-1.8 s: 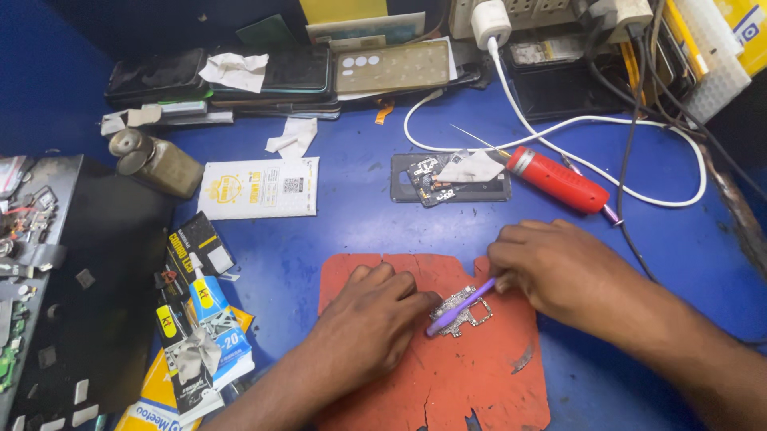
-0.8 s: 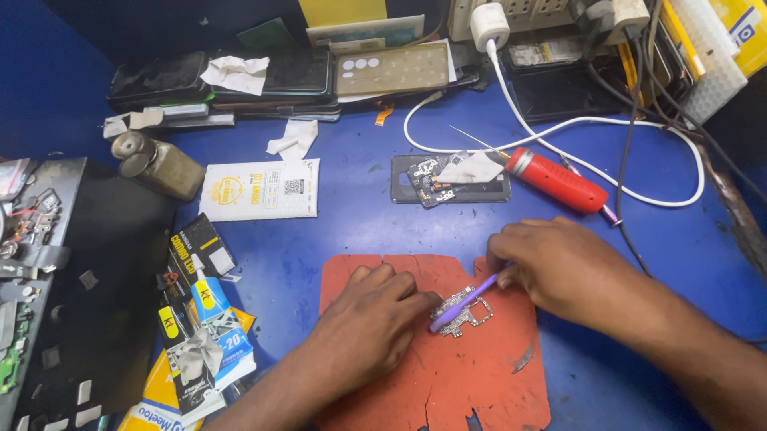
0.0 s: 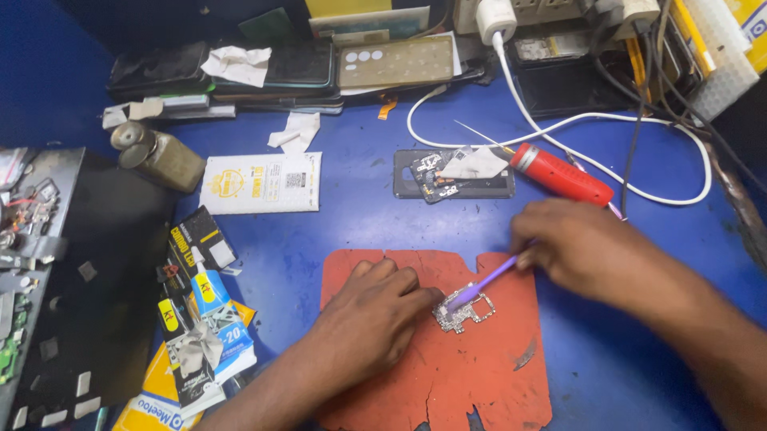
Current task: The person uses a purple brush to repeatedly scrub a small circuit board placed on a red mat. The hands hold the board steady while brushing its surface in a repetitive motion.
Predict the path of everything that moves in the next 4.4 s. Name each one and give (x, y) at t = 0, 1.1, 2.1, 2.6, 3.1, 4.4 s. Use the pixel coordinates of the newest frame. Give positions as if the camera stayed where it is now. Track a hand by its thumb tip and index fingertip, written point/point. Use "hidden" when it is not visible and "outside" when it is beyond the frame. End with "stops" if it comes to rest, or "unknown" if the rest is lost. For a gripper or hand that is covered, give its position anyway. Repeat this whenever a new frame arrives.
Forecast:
purple brush: (481, 285) (476, 287) (472, 293) (500, 275) (468, 300) (461, 295)
small circuit board: (461, 309) (462, 312) (464, 311) (466, 309) (461, 308) (449, 325)
left hand: (407, 321)/(438, 298) (410, 322)/(437, 303) (410, 322)/(439, 299) (412, 319)/(439, 296) (464, 339)/(439, 302) (437, 327)/(414, 314)
right hand: (514, 267)/(511, 255) (520, 263)/(518, 251) (522, 262)/(519, 251) (525, 264)/(524, 247) (521, 272)/(507, 261) (510, 276)/(504, 265)

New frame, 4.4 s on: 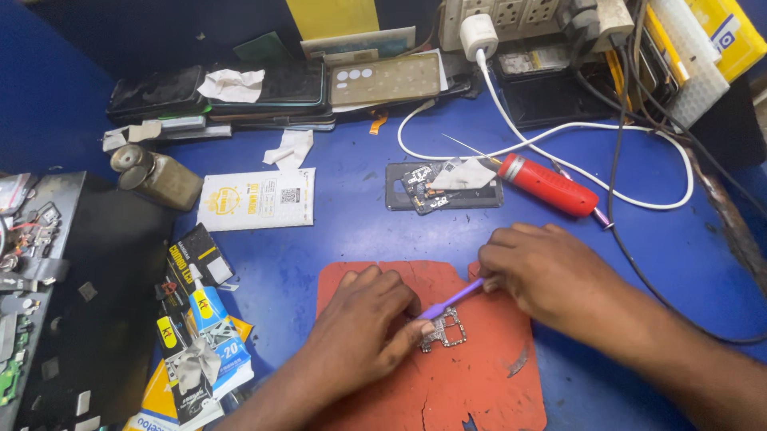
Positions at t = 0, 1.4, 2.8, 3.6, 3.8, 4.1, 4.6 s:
purple brush: (453, 299) (462, 296) (447, 311) (453, 305) (440, 320) (440, 322) (460, 297)
right hand: (500, 278)/(494, 268) (490, 286)/(497, 274) (497, 291)/(480, 283) (483, 295)/(472, 283) (490, 294)/(478, 289) (494, 295)/(482, 289) (486, 287)/(492, 279)

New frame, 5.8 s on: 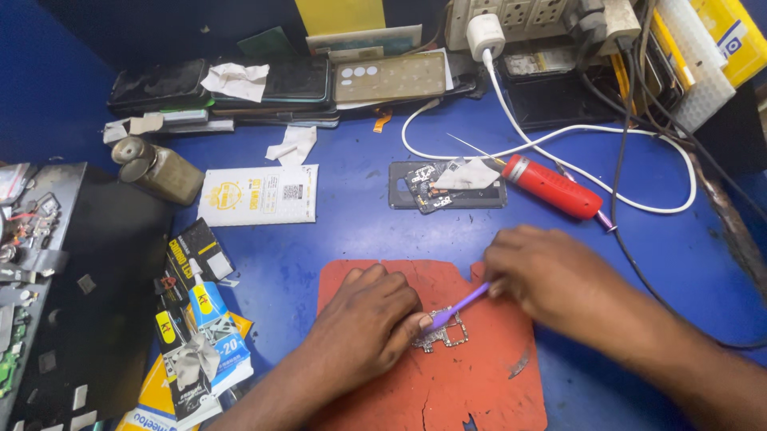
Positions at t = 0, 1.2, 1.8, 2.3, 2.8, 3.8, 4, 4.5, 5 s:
purple brush: (458, 306) (445, 319) (451, 312) (464, 302) (445, 318) (440, 325) (446, 316) (461, 307) (439, 326)

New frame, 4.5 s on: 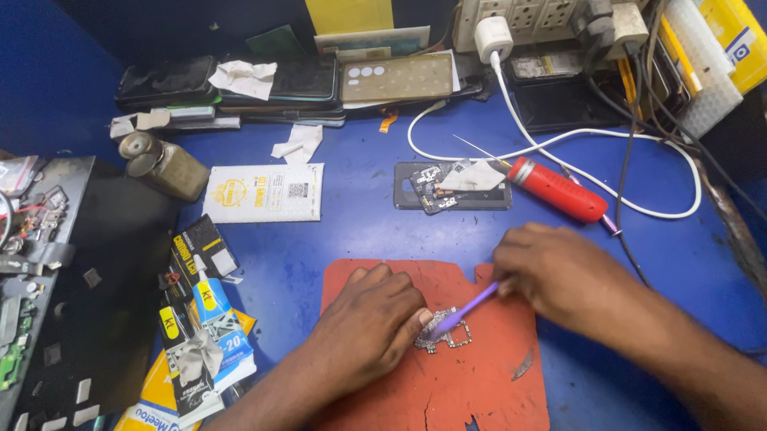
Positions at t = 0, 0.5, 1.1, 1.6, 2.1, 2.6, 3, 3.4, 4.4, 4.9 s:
purple brush: (465, 310) (443, 329) (448, 324) (462, 306) (447, 325) (460, 310) (443, 330) (458, 318) (465, 305) (443, 328)

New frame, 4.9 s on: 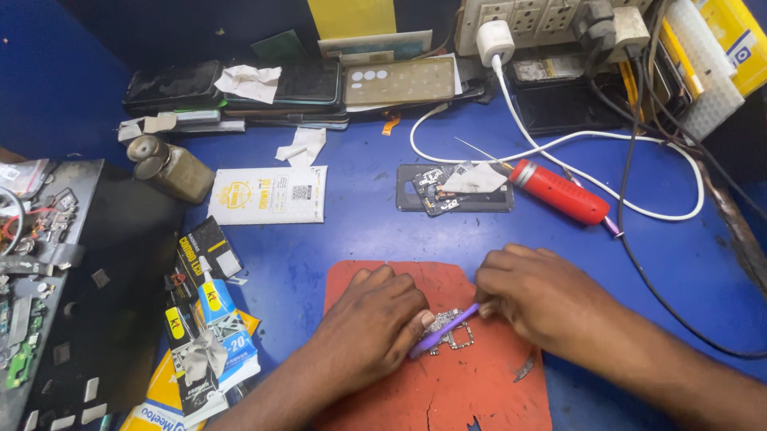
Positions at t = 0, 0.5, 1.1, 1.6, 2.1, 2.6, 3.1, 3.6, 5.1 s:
purple brush: (446, 329) (465, 308) (470, 309) (453, 320) (461, 314) (464, 306) (450, 315) (472, 300) (475, 307)
left hand: (428, 319)/(413, 327) (425, 321)/(416, 325) (418, 306)/(409, 307) outside outside (432, 398)/(458, 372) (408, 312)/(416, 309) (409, 314)/(417, 312) (433, 367)/(433, 306)
right hand: (503, 297)/(494, 290) (497, 294)/(490, 284) (493, 298)/(503, 284) (501, 295)/(492, 285) (512, 294)/(503, 285) (495, 297)/(503, 282) (515, 294)/(503, 289) (505, 287)/(502, 275) (514, 289)/(513, 274)

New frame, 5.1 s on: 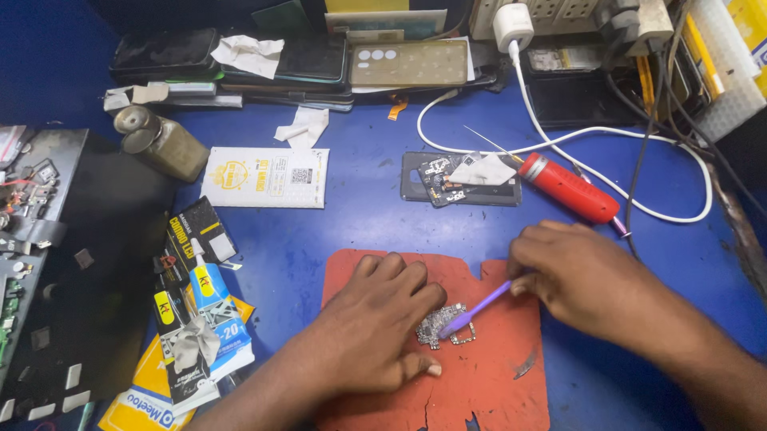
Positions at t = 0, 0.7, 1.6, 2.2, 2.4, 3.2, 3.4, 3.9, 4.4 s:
purple brush: (477, 309) (489, 297) (456, 347) (459, 334) (475, 307) (477, 315) (467, 319) (490, 296) (464, 318)
small circuit board: (442, 326) (441, 333) (423, 350) (436, 331) (441, 336) (451, 342) stops
left hand: (434, 371)/(435, 308) (442, 378)/(459, 277) (415, 351)/(455, 281) (420, 336)/(464, 261) (425, 345)/(471, 270) (420, 330)/(472, 282) (424, 344)/(468, 287) (422, 347)/(444, 323) (422, 350)/(449, 312)
right hand: (517, 291)/(518, 276) (527, 275)/(529, 253) (510, 305)/(493, 304) (515, 297)/(510, 292) (532, 286)/(522, 277) (515, 298)/(514, 279) (519, 296)/(511, 282) (518, 286)/(522, 275) (520, 293)/(512, 282)

